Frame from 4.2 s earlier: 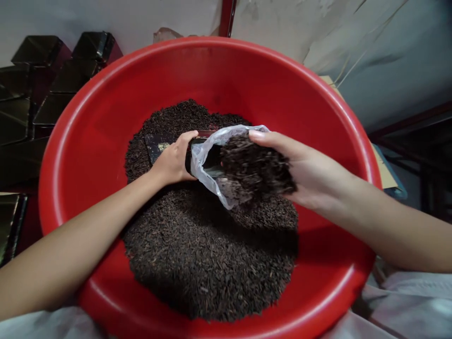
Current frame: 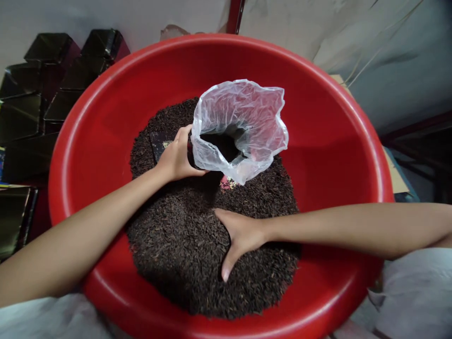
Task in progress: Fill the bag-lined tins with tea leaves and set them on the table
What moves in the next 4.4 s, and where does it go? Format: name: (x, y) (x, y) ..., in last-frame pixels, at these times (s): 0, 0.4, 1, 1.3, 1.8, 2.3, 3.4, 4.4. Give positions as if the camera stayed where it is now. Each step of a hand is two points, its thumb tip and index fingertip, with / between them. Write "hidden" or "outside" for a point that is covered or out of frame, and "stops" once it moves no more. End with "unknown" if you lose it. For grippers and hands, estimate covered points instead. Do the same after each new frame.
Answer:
dark red rectangular tea tin: (215, 153) (215, 157) (212, 159) (211, 156) (208, 156) (207, 136) (183, 108) (194, 118)
clear plastic liner bag: (239, 129) (239, 136) (240, 164) (239, 150) (236, 162) (212, 99) (178, 52) (196, 60)
loose dark tea leaves: (208, 235) (213, 231) (231, 251) (262, 197) (243, 163) (208, 232) stops
left hand: (206, 170)/(199, 127) (204, 173)/(201, 130) (202, 174)/(204, 138) (201, 174)/(205, 136) (201, 175)/(205, 134) (203, 159)/(183, 122) (182, 124)/(146, 88) (193, 130)/(158, 88)
right hand: (222, 280)/(200, 221) (214, 257)/(209, 239) (255, 338)/(231, 291) (264, 229)/(234, 209) (244, 134)/(218, 142) (234, 216)/(228, 217) (212, 130)/(220, 120) (202, 231)/(193, 208)

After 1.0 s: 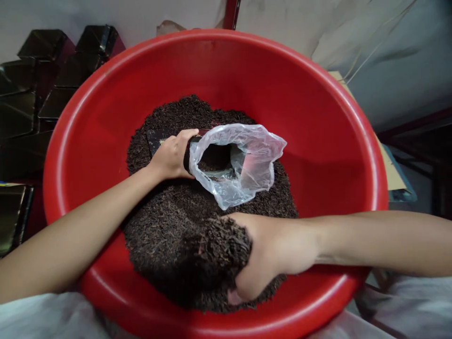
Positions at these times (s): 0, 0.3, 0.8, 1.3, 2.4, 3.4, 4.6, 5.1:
dark red rectangular tea tin: (209, 157) (207, 155) (205, 154) (204, 134) (179, 106) (190, 115) (203, 154) (202, 150)
clear plastic liner bag: (237, 162) (235, 148) (233, 160) (208, 96) (172, 48) (191, 56) (219, 151) (223, 136)
loose dark tea leaves: (225, 248) (256, 194) (240, 160) (205, 230) (205, 230) (205, 230) (273, 141) (209, 234)
left hand: (199, 172)/(201, 136) (198, 172)/(202, 134) (198, 173)/(201, 131) (200, 157)/(179, 120) (179, 122)/(141, 85) (190, 127)/(153, 85) (200, 177)/(193, 132) (200, 170)/(192, 126)
right hand: (244, 332)/(222, 286) (253, 225)/(225, 206) (238, 131)/(213, 140) (227, 212)/(222, 214) (210, 128)/(218, 119) (198, 228)/(189, 206) (247, 183)/(228, 156) (227, 146)/(226, 131)

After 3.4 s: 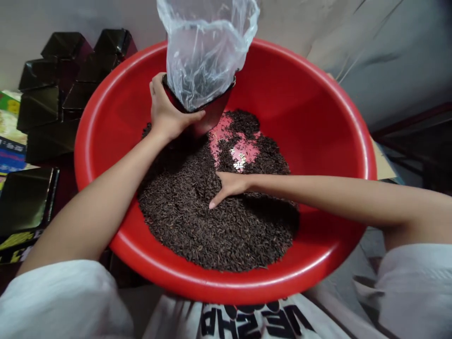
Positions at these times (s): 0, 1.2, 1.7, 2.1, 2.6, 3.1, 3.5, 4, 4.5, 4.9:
dark red rectangular tea tin: (201, 105) (212, 141) (211, 138) (215, 124) (216, 126) (211, 125) (212, 132) (212, 144) (209, 141) (211, 132)
clear plastic liner bag: (206, 52) (227, 138) (231, 124) (235, 95) (240, 99) (231, 99) (233, 116) (234, 145) (229, 138) (232, 110)
loose dark tea leaves: (215, 212) (278, 123) (219, 215) (219, 215) (219, 215) (215, 220) (215, 197) (252, 216) (236, 141) (221, 208)
left hand: (201, 117)/(171, 77) (209, 164)/(205, 120) (209, 158)/(203, 115) (208, 145)/(199, 103) (206, 145)/(201, 102) (203, 145)/(196, 103) (198, 149)/(200, 109) (196, 154)/(206, 119) (198, 153)/(210, 115) (202, 146)/(199, 106)
right hand: (210, 207)/(200, 190) (264, 138)/(247, 121) (243, 120)/(240, 109) (208, 216)/(201, 180) (197, 196)/(193, 166) (228, 245)/(205, 209) (217, 213)/(212, 198) (291, 245)/(225, 199) (243, 108)/(225, 114) (310, 58)/(304, 67)

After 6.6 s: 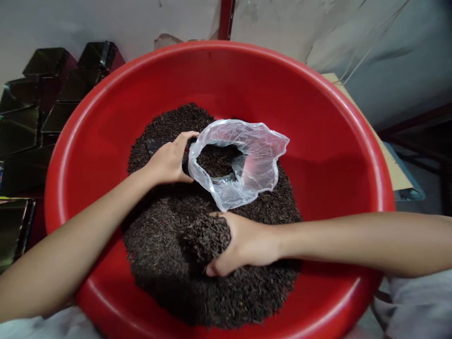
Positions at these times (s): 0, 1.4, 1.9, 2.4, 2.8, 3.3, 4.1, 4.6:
dark red rectangular tea tin: (208, 161) (208, 162) (210, 157) (216, 167) (223, 171) (227, 167) (214, 160) (216, 168)
clear plastic liner bag: (237, 161) (232, 161) (224, 122) (235, 152) (247, 148) (244, 190) (235, 118) (244, 139)
left hand: (194, 178)/(199, 137) (197, 177)/(201, 133) (199, 172)/(201, 135) (201, 183)/(206, 145) (208, 184)/(208, 144) (212, 190)/(220, 156) (209, 177)/(202, 143) (203, 186)/(204, 147)
right hand: (211, 284)/(196, 246) (247, 141)/(258, 114) (277, 98)/(283, 98) (253, 146)/(256, 124) (323, 80)/(313, 86) (230, 192)/(238, 199) (322, 79)/(311, 82) (218, 192)/(223, 184)

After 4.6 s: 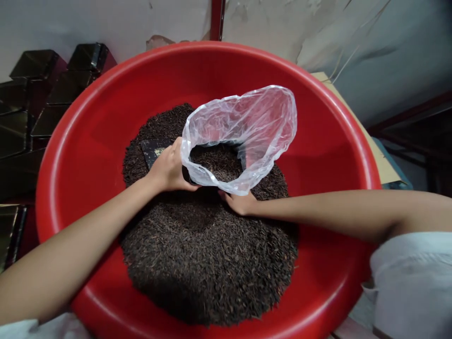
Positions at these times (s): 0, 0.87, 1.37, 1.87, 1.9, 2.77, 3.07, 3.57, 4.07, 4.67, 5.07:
dark red rectangular tea tin: (212, 168) (214, 172) (215, 173) (211, 174) (210, 173) (215, 161) (214, 162) (217, 174) (218, 177) (215, 183) (215, 183)
clear plastic liner bag: (238, 138) (241, 151) (242, 153) (241, 159) (240, 155) (219, 114) (220, 117) (217, 139) (215, 136) (225, 137) (222, 138)
loose dark tea leaves: (210, 240) (211, 240) (278, 267) (243, 161) (241, 161) (209, 242) stops
left hand: (199, 186)/(199, 147) (198, 188)/(196, 148) (199, 190)/(196, 151) (200, 192)/(199, 151) (200, 192)/(199, 151) (207, 176)/(193, 139) (203, 179)/(194, 134) (213, 164)/(196, 150) (218, 166)/(209, 150) (196, 150)/(193, 145) (199, 159)/(196, 117)
right hand: (214, 191)/(220, 183) (211, 274)/(205, 248) unknown

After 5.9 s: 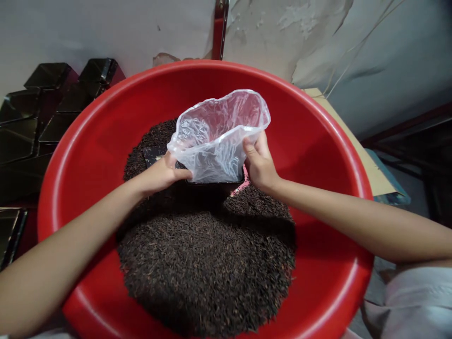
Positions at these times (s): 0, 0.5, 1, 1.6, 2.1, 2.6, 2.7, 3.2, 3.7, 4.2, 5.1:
dark red rectangular tea tin: (214, 180) (214, 180) (214, 180) (214, 180) (214, 180) (214, 180) (214, 180) (216, 183) (220, 169) stops
clear plastic liner bag: (219, 137) (204, 165) (197, 174) (205, 172) (202, 170) (210, 169) (209, 170) (218, 169) (215, 163) (222, 162) (218, 158)
left hand: (192, 165)/(196, 143) (216, 180)/(214, 161) (212, 174)/(199, 173) (208, 171)/(201, 173) (209, 173)/(198, 176) (209, 168)/(198, 149) (207, 166)/(196, 153) (219, 190)/(216, 159) (214, 184)/(212, 159) (213, 186)/(211, 162) (201, 164)/(201, 140)
right hand: (244, 137)/(240, 137) (208, 164)/(214, 173) (210, 172)/(213, 173) (217, 185)/(209, 151) (211, 168)/(208, 169) (217, 162)/(221, 171) (217, 165)/(224, 174) (221, 158)/(224, 140) (217, 197)/(205, 158) (239, 133)/(235, 133) (219, 158)/(220, 145)

